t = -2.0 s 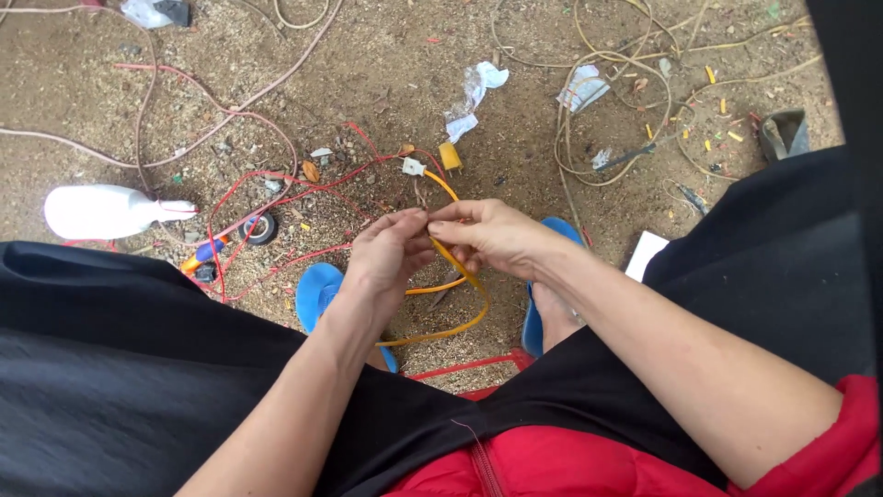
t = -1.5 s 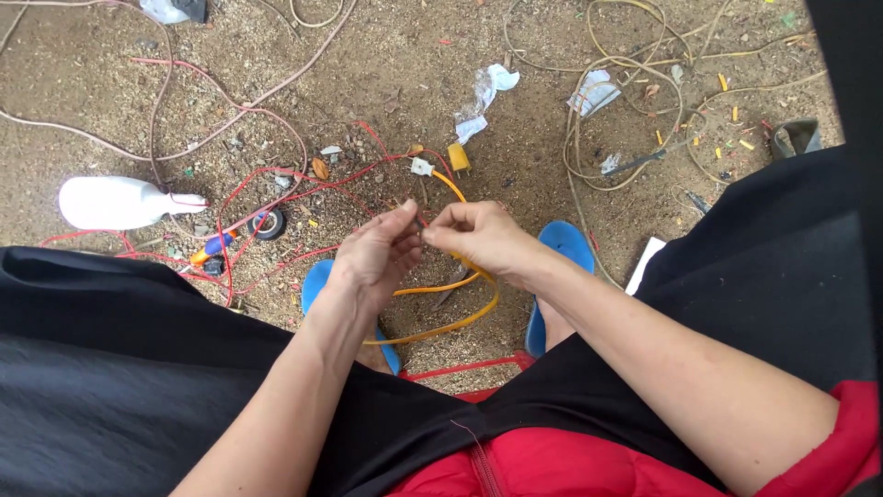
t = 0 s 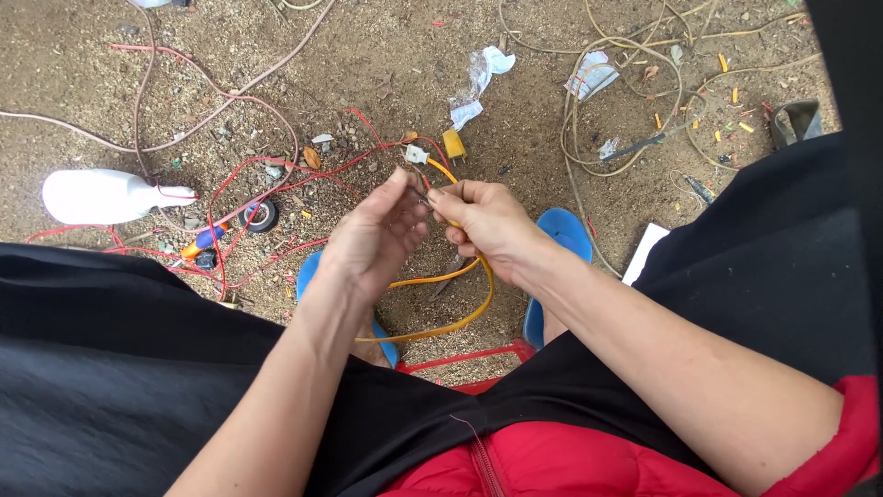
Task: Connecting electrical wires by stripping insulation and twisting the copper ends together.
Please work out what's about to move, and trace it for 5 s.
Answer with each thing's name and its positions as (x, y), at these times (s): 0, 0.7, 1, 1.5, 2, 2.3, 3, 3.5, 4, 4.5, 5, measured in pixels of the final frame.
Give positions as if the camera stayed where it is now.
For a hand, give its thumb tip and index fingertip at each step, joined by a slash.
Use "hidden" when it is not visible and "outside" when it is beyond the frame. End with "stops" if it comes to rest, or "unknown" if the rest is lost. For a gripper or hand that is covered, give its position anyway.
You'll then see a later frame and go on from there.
left hand: (402, 173)/(415, 181) (396, 181)/(404, 187) (390, 154)/(419, 179) (412, 186)/(414, 191) (413, 208)/(416, 219) (409, 197)/(416, 215) (416, 193)/(410, 209) (420, 198)/(416, 205) (423, 198)/(420, 205) (408, 202)/(409, 212) (409, 205)/(407, 220)
right hand: (430, 193)/(434, 202) (432, 202)/(432, 202) (433, 209)/(432, 205) (428, 213)/(430, 214) (432, 225)/(434, 224) (433, 227)/(432, 225) (434, 225)/(435, 225) (438, 219)/(439, 221) (442, 216)/(443, 219) (433, 224)/(435, 225) (436, 225)/(435, 223)

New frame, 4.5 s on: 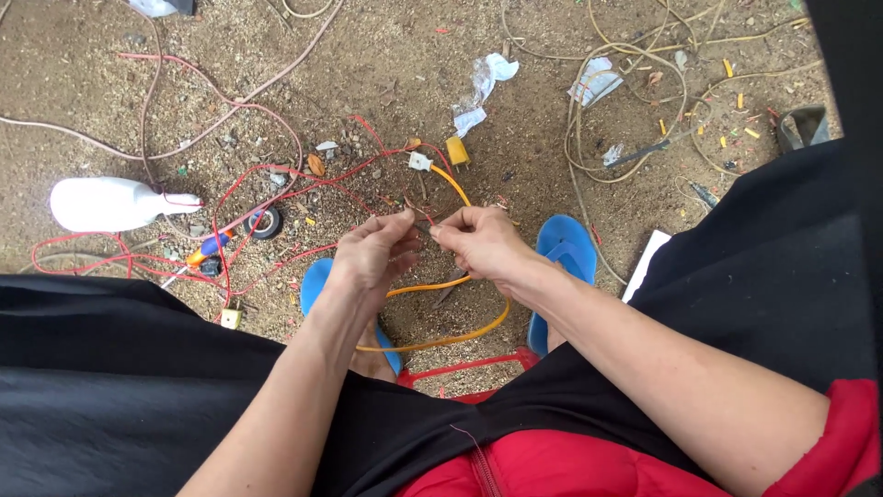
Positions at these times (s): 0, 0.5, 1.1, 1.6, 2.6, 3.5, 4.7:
yellow cable with white plug: (421, 345) (424, 342) (429, 342) (422, 344) (419, 340) (417, 339) (409, 314)
left hand: (411, 212)/(412, 221) (413, 214)/(410, 229) (397, 197)/(400, 212) (376, 184)/(392, 203) (376, 216)/(390, 224) (373, 215)/(391, 221) (324, 185)/(333, 194)
right hand: (436, 234)/(438, 235) (439, 235)/(438, 233) (431, 221)/(429, 221) (409, 220)/(406, 221) (410, 232)/(407, 233) (409, 232)/(406, 233) (518, 153)/(521, 163)

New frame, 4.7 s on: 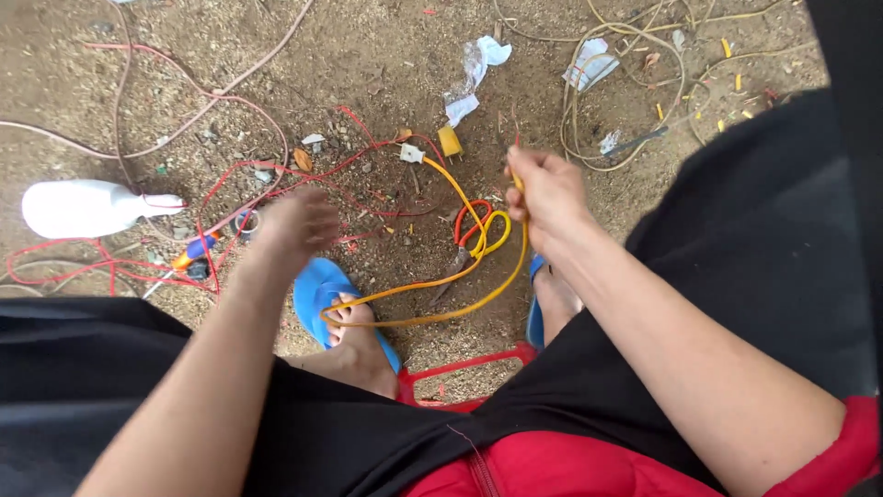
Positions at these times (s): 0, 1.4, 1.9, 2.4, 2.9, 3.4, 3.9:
yellow cable with white plug: (407, 322) (386, 275) (384, 246) (372, 269) (367, 296) (373, 316) (382, 289)
red twin wire: (218, 182) (218, 182) (309, 145) (283, 155) (255, 194) (249, 194) (274, 193)
left hand: (312, 188)/(322, 195) (396, 164)/(383, 149) (387, 124)/(376, 120) (326, 40)/(336, 32) (270, 115)/(296, 116) (265, 116)/(288, 109) (312, 116)/(334, 111)
right hand: (516, 151)/(519, 161) (492, 150)/(501, 161) (484, 147)/(493, 154) (456, 135)/(465, 137) (447, 76)/(457, 82) (490, 32)/(432, 77) (460, 46)/(453, 54)

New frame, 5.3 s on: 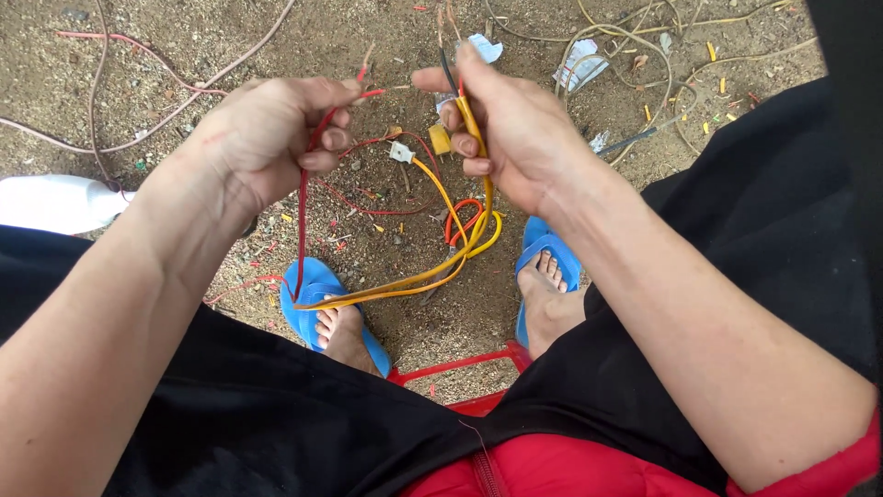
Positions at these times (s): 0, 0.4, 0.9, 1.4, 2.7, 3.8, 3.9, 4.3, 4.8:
yellow cable with white plug: (386, 287) (387, 287) (387, 288) (386, 289) (387, 290) (386, 294) (386, 293) (386, 297) (387, 312)
red twin wire: (302, 221) (298, 216) (311, 218) (311, 223) (322, 223) (338, 212) (338, 212) (360, 183) (373, 183)
left hand: (358, 95)/(348, 96) (353, 87)/(345, 90) (356, 92)/(340, 100) (355, 98)/(371, 109) (376, 103)/(349, 108) (389, 108)/(397, 109) (397, 120)/(398, 111) (382, 103)/(385, 91) (389, 110)/(397, 91)
right hand: (458, 46)/(414, 76) (414, 103)/(418, 104) (408, 115)/(405, 97) (410, 122)/(388, 100) (399, 118)/(395, 119) (410, 107)/(414, 114) (408, 104)/(412, 110) (399, 110)/(403, 96) (400, 111)/(400, 96)

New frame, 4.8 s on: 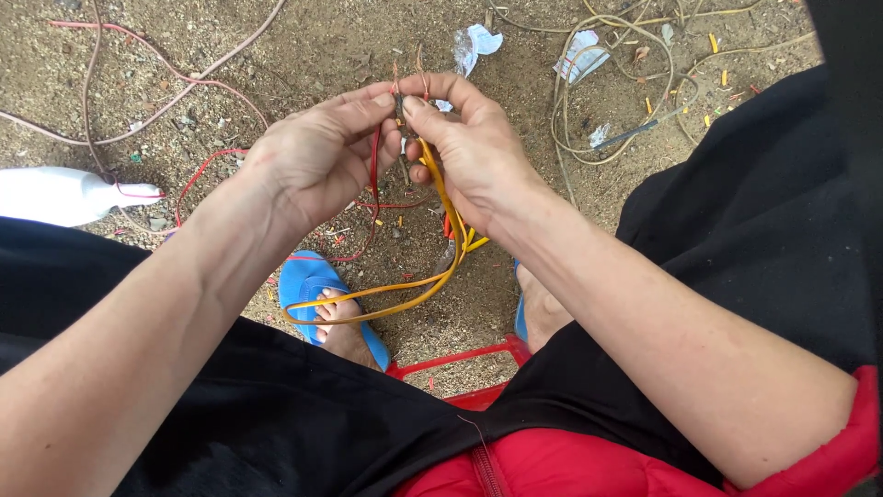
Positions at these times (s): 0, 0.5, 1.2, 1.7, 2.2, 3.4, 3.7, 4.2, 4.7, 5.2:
yellow cable with white plug: (389, 311) (389, 315) (392, 287) (384, 294) (378, 291) (376, 280) (376, 281) (380, 288) (384, 297) (382, 290)
red twin wire: (374, 179) (380, 183) (360, 186) (345, 179) (335, 147) (327, 136) (327, 134) (330, 150) (334, 165) (339, 201)
left hand: (391, 106)/(399, 85) (396, 108)/(400, 88) (383, 93)/(379, 94) (379, 83)/(376, 78) (349, 33)/(342, 22) (381, 9)/(379, 20) (361, 24)/(359, 25) (359, 54)/(366, 52) (366, 74)/(371, 72) (376, 104)/(388, 113)
right hand: (403, 107)/(403, 91) (401, 110)/(409, 98) (438, 91)/(444, 33) (398, 75)/(378, 48) (419, 54)/(410, 45) (363, 35)/(380, 42) (376, 47)/(370, 45) (374, 43)/(357, 21) (368, 64)/(372, 58) (402, 110)/(405, 116)

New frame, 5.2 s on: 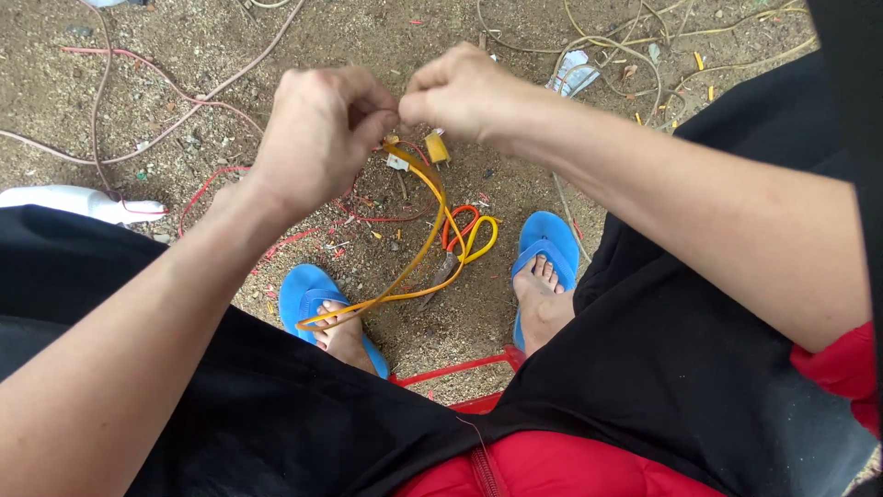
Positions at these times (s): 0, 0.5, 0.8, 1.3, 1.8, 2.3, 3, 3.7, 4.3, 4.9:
yellow cable with white plug: (386, 293) (399, 334) (401, 334) (403, 339) (394, 334) (402, 341) (398, 339) (394, 335) (380, 348) (390, 326)
red twin wire: (345, 207) (391, 228) (385, 243) (391, 249) (392, 242) (377, 253) (371, 237) (376, 235) (372, 236) (370, 220)
left hand: (381, 116)/(392, 124) (406, 187)/(409, 189) (403, 197)/(405, 199) (407, 208)/(406, 206) (415, 196)/(417, 198) (389, 216)/(395, 217) (392, 198)/(397, 198) (400, 185)/(408, 183) (386, 198)/(393, 192) (364, 171)/(361, 166)
right hand: (405, 122)/(408, 127) (423, 179)/(426, 176) (406, 183)/(411, 185) (425, 203)/(430, 211) (422, 202)/(430, 210) (411, 203)/(395, 195) (411, 191)/(411, 196) (409, 191)/(417, 200) (388, 186)/(399, 177) (360, 160)/(378, 182)

